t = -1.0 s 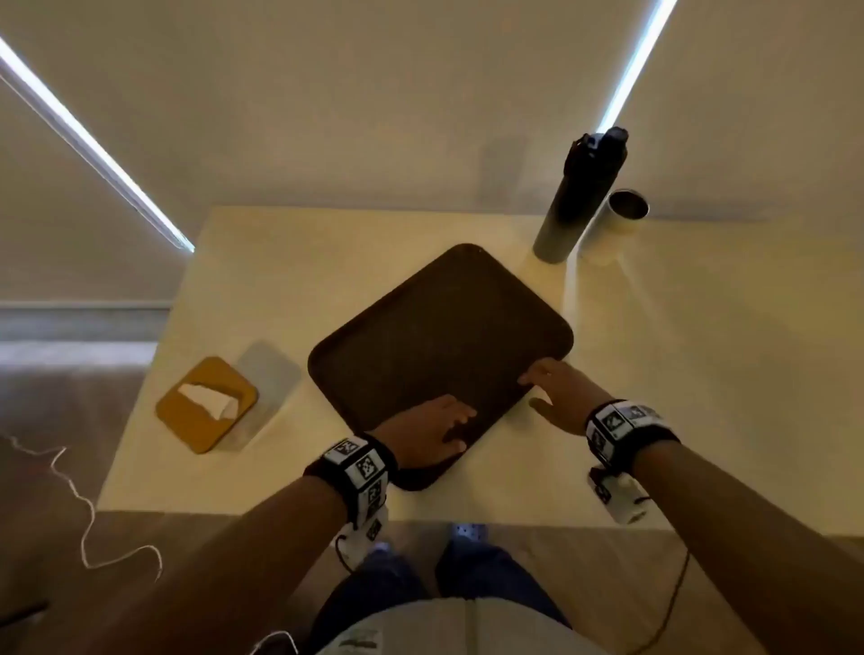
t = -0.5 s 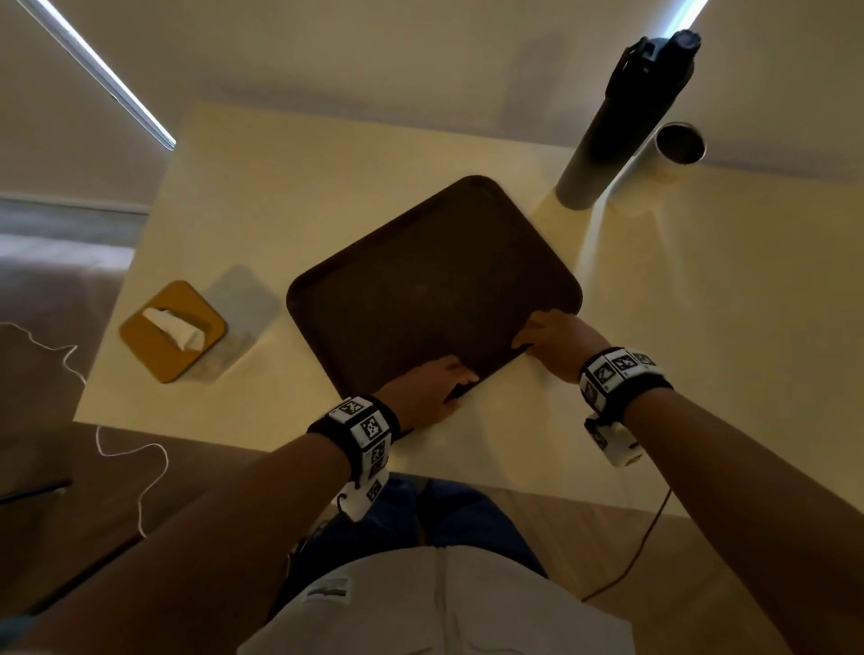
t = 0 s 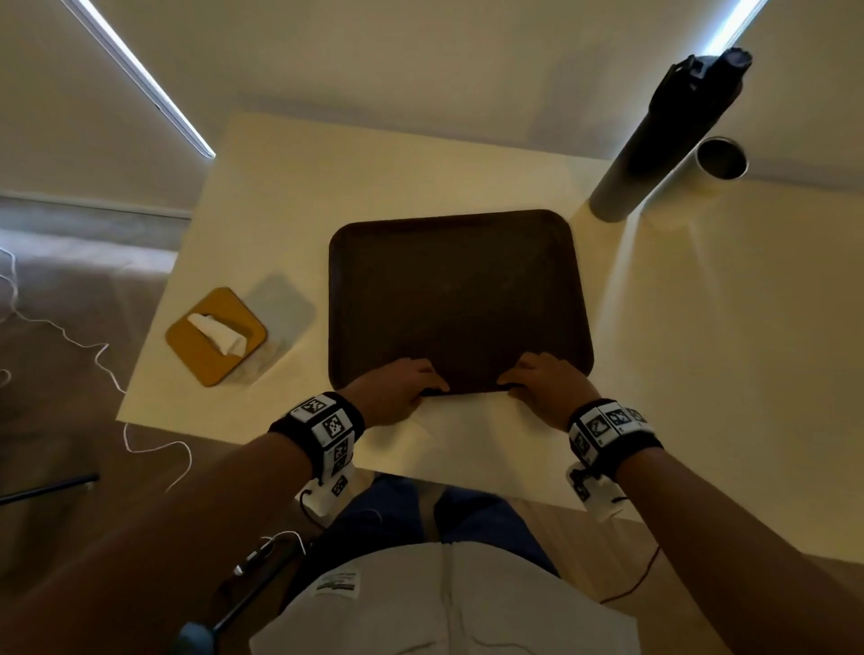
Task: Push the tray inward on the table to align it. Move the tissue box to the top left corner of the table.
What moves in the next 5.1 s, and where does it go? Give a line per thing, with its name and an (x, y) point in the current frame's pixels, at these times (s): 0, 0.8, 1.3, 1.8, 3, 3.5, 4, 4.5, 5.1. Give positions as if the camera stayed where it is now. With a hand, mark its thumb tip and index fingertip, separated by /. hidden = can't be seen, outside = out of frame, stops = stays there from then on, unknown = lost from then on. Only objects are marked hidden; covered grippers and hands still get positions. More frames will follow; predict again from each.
dark brown tray: (459, 301) (438, 269) (439, 269) (446, 237) stops
tissue box with orange lid: (216, 336) (216, 336) (216, 336) (216, 336) (216, 336) (216, 336) (220, 336) (215, 290) (245, 127)
left hand: (423, 396)/(448, 384) (369, 340)/(345, 289) (349, 337)/(310, 298) (357, 300)/(319, 256) (330, 272)/(303, 234) (190, 390)/(180, 295) (190, 374)/(208, 301) (183, 329)/(204, 257) (222, 164)/(226, 110)
right hand: (512, 389)/(500, 378) (496, 366)/(540, 331) (508, 364)/(559, 331) (513, 326)/(561, 297) (484, 310)/(518, 264) (281, 354)/(292, 303) (234, 369)/(251, 303) (229, 322)/(244, 262) (261, 160)/(274, 106)

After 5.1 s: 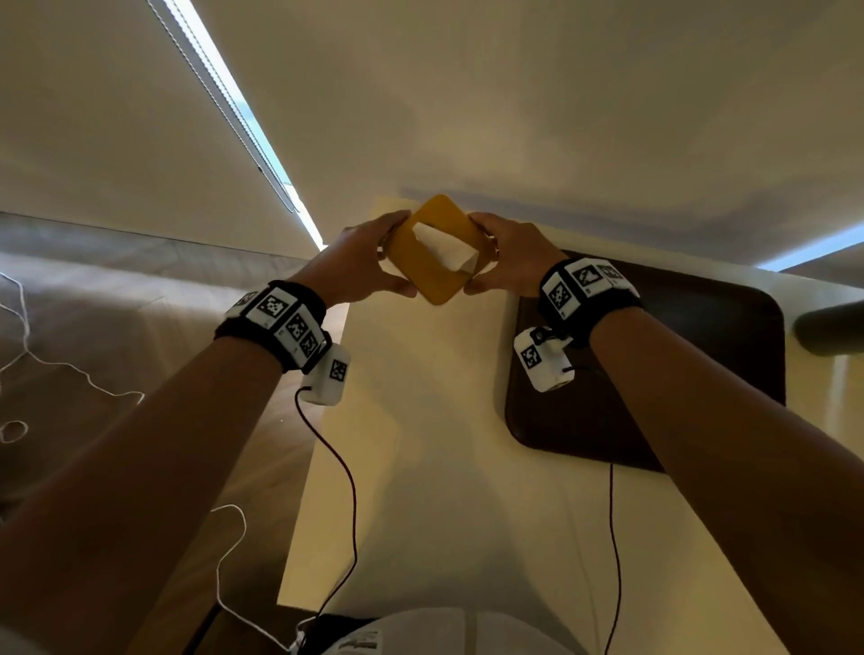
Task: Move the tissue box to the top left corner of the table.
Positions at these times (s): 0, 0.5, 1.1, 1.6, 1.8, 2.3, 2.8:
left hand: (416, 299)/(408, 220) (418, 283)/(410, 211) (405, 276)/(429, 195) (418, 285)/(425, 210) (417, 284)/(411, 208) stops
right hand: (463, 295)/(469, 220) (466, 279)/(471, 213) (417, 297)/(502, 255) (422, 285)/(490, 227) (437, 285)/(483, 221) stops

